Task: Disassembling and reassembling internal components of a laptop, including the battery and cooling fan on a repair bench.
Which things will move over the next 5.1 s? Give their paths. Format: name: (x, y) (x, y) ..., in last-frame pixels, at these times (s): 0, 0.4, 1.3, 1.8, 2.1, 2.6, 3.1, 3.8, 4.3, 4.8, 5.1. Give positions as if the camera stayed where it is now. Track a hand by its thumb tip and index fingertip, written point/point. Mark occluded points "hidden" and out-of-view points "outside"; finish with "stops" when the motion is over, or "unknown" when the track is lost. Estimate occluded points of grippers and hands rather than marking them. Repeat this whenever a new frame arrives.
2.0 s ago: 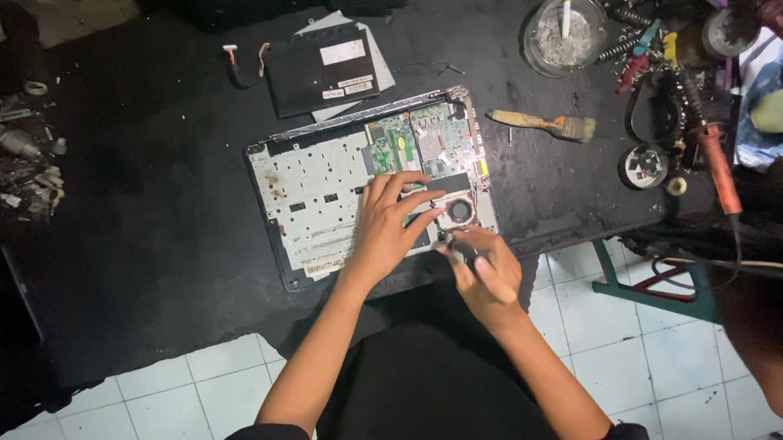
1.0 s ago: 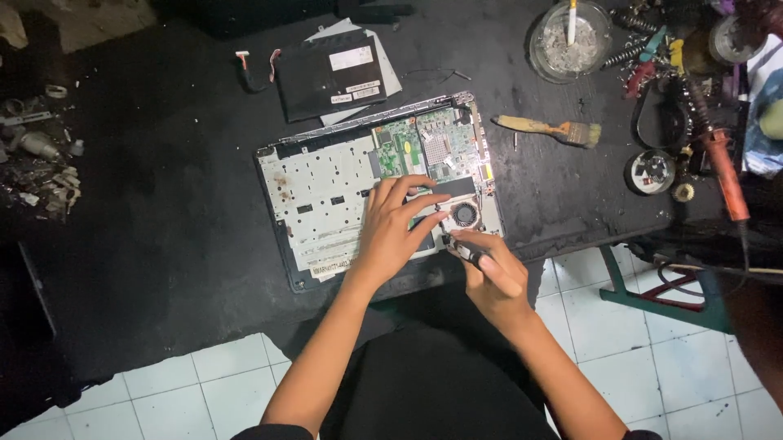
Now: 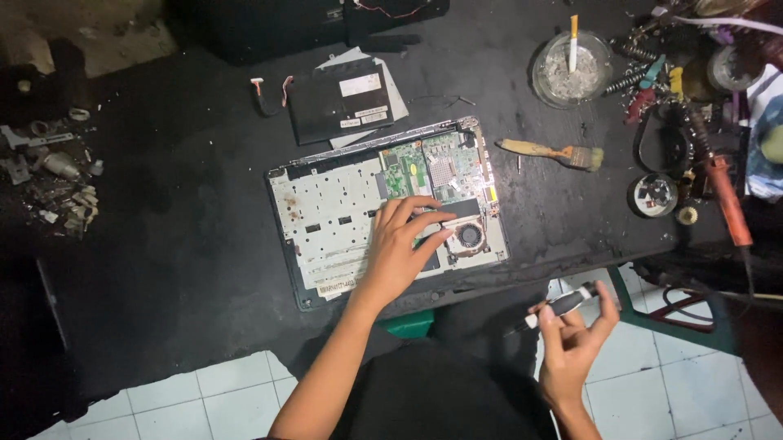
black and silver screwdriver: (558, 307) (549, 219) (479, 187) stops
thin black wire: (432, 97) (432, 97) (405, 173) (391, 212) (379, 207) stops
left hand: (447, 233)/(453, 218) (443, 231)/(448, 216) (376, 232)/(379, 220) stops
right hand: (547, 309)/(603, 284) (533, 231)/(568, 193) (433, 98)/(432, 96) (441, 217)/(437, 212) (434, 219)/(429, 207) (424, 225)/(419, 216) (438, 214)/(437, 208) (445, 217)/(440, 207) (443, 216)/(442, 208) (439, 213)/(437, 206) (437, 212)/(435, 206)

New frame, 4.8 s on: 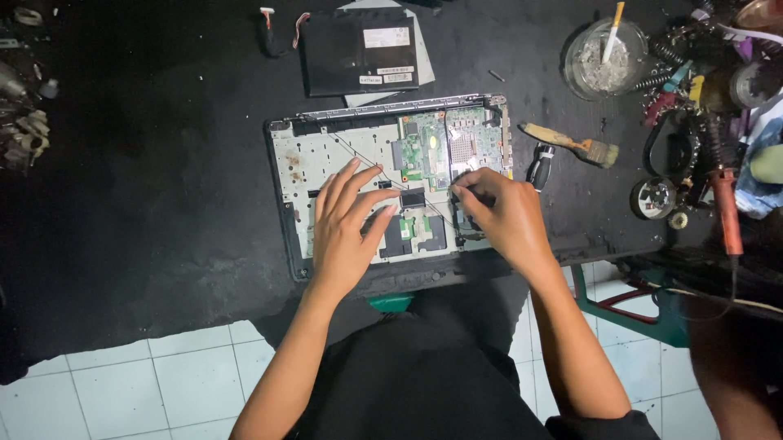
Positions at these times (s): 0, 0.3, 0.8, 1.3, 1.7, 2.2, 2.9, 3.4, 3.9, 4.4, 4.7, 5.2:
thin black wire: (393, 181) (393, 180) (393, 181) (394, 178) (395, 178) (395, 177) (395, 177) (393, 173) (401, 165) (399, 168) stops
right hand: (460, 192)/(457, 184) (459, 191)/(456, 184) (459, 192)/(457, 184) (460, 194)/(455, 185) (460, 193)/(454, 184) (458, 191)/(456, 182) (456, 192)/(453, 177) (458, 188)/(465, 173) (478, 151)/(480, 142) (462, 142)/(455, 128) stops

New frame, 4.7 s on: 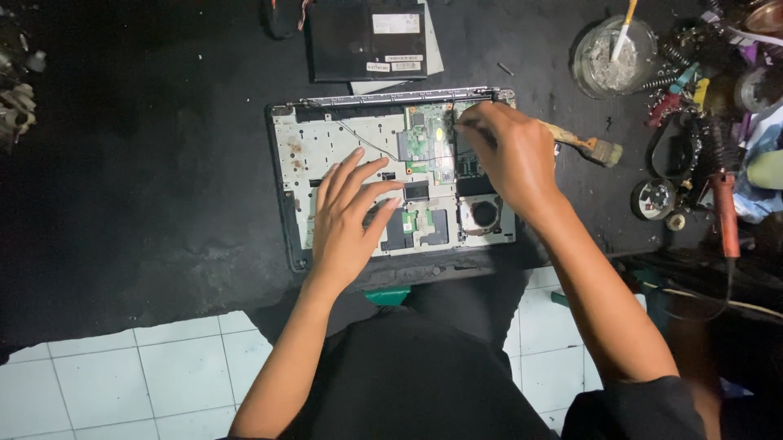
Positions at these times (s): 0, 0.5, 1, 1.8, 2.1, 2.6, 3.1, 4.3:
thin black wire: (405, 160) (404, 162) (407, 161) (425, 136) (420, 136) (423, 135) (419, 141) (415, 141)
right hand: (467, 132)/(460, 121) (469, 133)/(465, 123) (465, 134)/(471, 127) (493, 133)/(494, 119) (490, 139)/(495, 117) (497, 139)/(493, 112) (498, 157)/(511, 127) (498, 156)/(488, 153)

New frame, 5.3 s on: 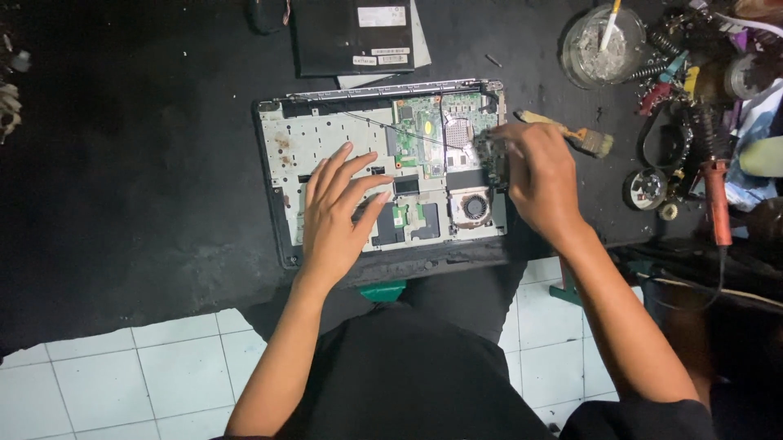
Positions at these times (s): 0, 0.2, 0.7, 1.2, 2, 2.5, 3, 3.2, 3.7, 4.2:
left hand: (390, 196)/(391, 183) (389, 195)/(391, 182) (390, 195)/(391, 181) (390, 194)/(393, 182) (537, 396)/(535, 369) unknown
right hand: (517, 143)/(497, 137) (512, 150)/(486, 146) (512, 158)/(479, 153) (521, 177)/(486, 153) (464, 292)/(476, 279) (460, 295)/(469, 282) (455, 296)/(459, 282) (449, 299)/(455, 281) (443, 298)/(447, 281) (434, 302)/(436, 281)

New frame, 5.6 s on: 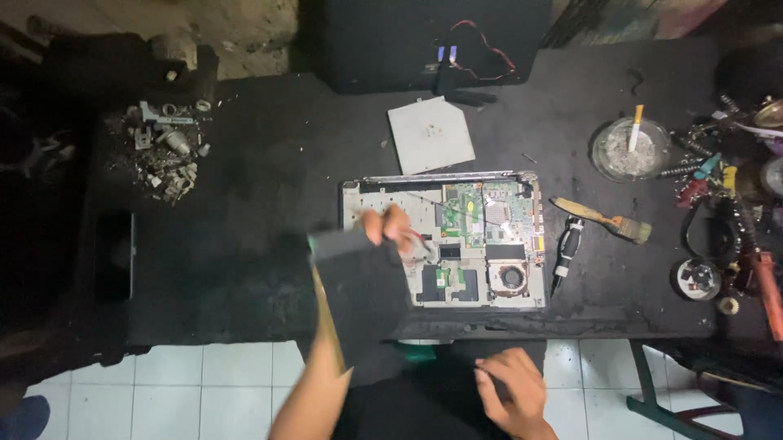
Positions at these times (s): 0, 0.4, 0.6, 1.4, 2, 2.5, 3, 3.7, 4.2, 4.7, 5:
flat black laptop battery: (361, 303) (381, 349) (372, 346) (385, 261) (381, 259) (389, 261) stops
left hand: (358, 245)/(375, 247) (384, 311)/(414, 312) (365, 296)/(406, 294) (323, 273)/(326, 254) (345, 285)/(339, 268) (350, 282)/(344, 269) (351, 281)/(342, 271) (431, 307)/(425, 257) (427, 298)/(424, 256) (432, 297)/(424, 254) (434, 297)/(424, 252)
right hand: (481, 369)/(479, 367) (426, 329)/(434, 306) (415, 337)/(418, 329) (415, 243)/(409, 234) (405, 244)/(404, 225) (421, 250)/(425, 230) (417, 239)/(424, 226) (460, 252)/(459, 244) (457, 246)/(465, 243) (459, 236)/(468, 234) (459, 236)/(464, 235)

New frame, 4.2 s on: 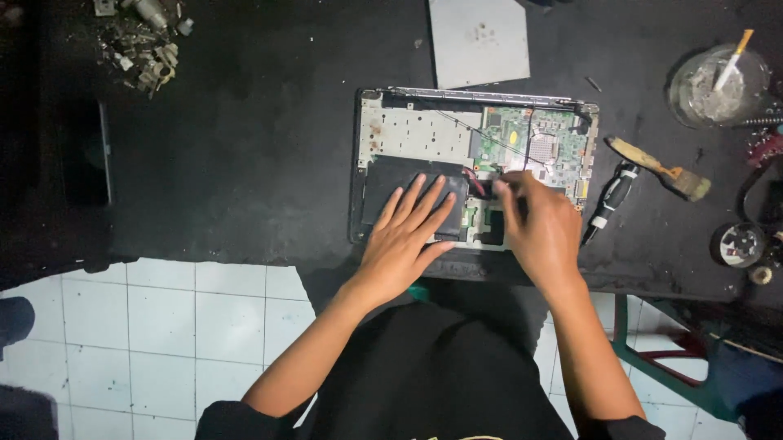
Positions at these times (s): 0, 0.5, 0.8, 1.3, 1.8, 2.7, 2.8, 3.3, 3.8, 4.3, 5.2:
left hand: (453, 243)/(458, 195) (460, 242)/(457, 192) (461, 242)/(458, 191) (460, 245)/(458, 191) (459, 244)/(457, 190) (475, 173)/(478, 165) (480, 167)/(480, 162) (478, 166)/(475, 163) (472, 166)/(471, 164) (469, 164)/(471, 163) (445, 250)/(435, 191)
right hand: (496, 187)/(505, 184) (499, 175)/(510, 174) (500, 176)/(507, 175) (488, 179)/(492, 179) (487, 180)/(491, 178) (506, 171)/(504, 163) (505, 170)/(501, 164) (512, 173)/(506, 176) (512, 173)/(507, 176) (512, 175)/(503, 173) (476, 285)/(468, 274)

